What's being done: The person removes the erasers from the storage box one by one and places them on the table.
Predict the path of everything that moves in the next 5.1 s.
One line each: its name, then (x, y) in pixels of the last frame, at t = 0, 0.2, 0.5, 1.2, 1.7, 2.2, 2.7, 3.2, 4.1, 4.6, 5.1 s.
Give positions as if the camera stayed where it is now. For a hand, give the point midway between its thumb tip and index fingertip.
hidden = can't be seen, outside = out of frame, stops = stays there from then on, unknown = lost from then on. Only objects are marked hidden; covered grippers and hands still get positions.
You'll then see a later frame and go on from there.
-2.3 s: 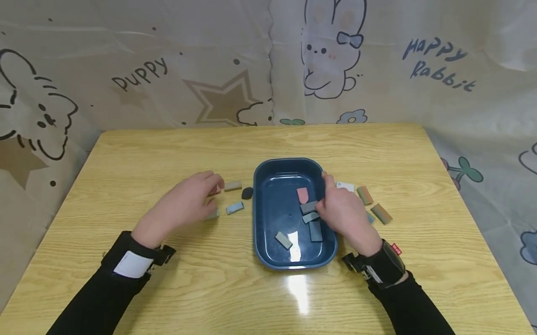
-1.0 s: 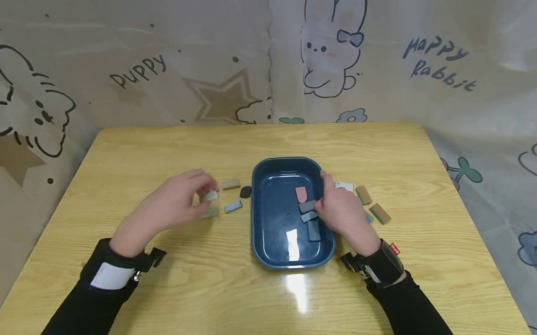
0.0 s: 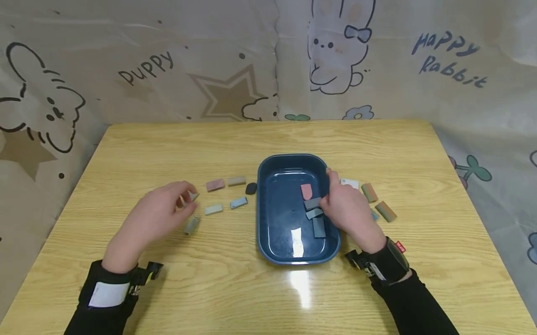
dark gray eraser: (312, 203) (312, 203) (312, 203) (309, 210) (257, 201) (194, 190) (171, 222) (171, 227) stops
pink rounded eraser: (306, 191) (306, 191) (306, 191) (306, 191) (306, 191) (306, 191) (306, 191) (306, 191) (284, 182) (270, 176) (174, 207)
left hand: (198, 200) (243, 192) (298, 204) (300, 206) (298, 217) (199, 192) (173, 222) (190, 199) (302, 196) (260, 184) (177, 208)

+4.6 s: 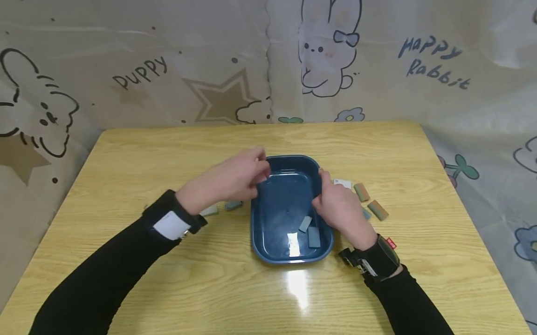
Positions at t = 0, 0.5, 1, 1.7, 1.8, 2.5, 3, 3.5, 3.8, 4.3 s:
pink rounded eraser: (263, 177) (169, 209) stops
small light blue eraser: (305, 223) (305, 223) (305, 223) (305, 223) (305, 223) (300, 227) (292, 229) (264, 198) (201, 183) (199, 194)
left hand: (254, 184) (172, 211) (172, 210) (204, 193) (228, 194) (295, 224) (285, 229) (258, 201) (203, 185) (199, 191)

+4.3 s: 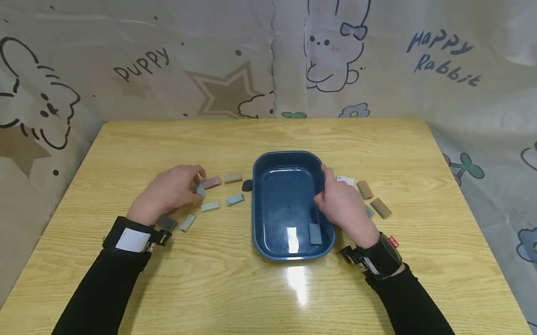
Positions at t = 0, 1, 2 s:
left hand: (201, 187) (311, 238) unknown

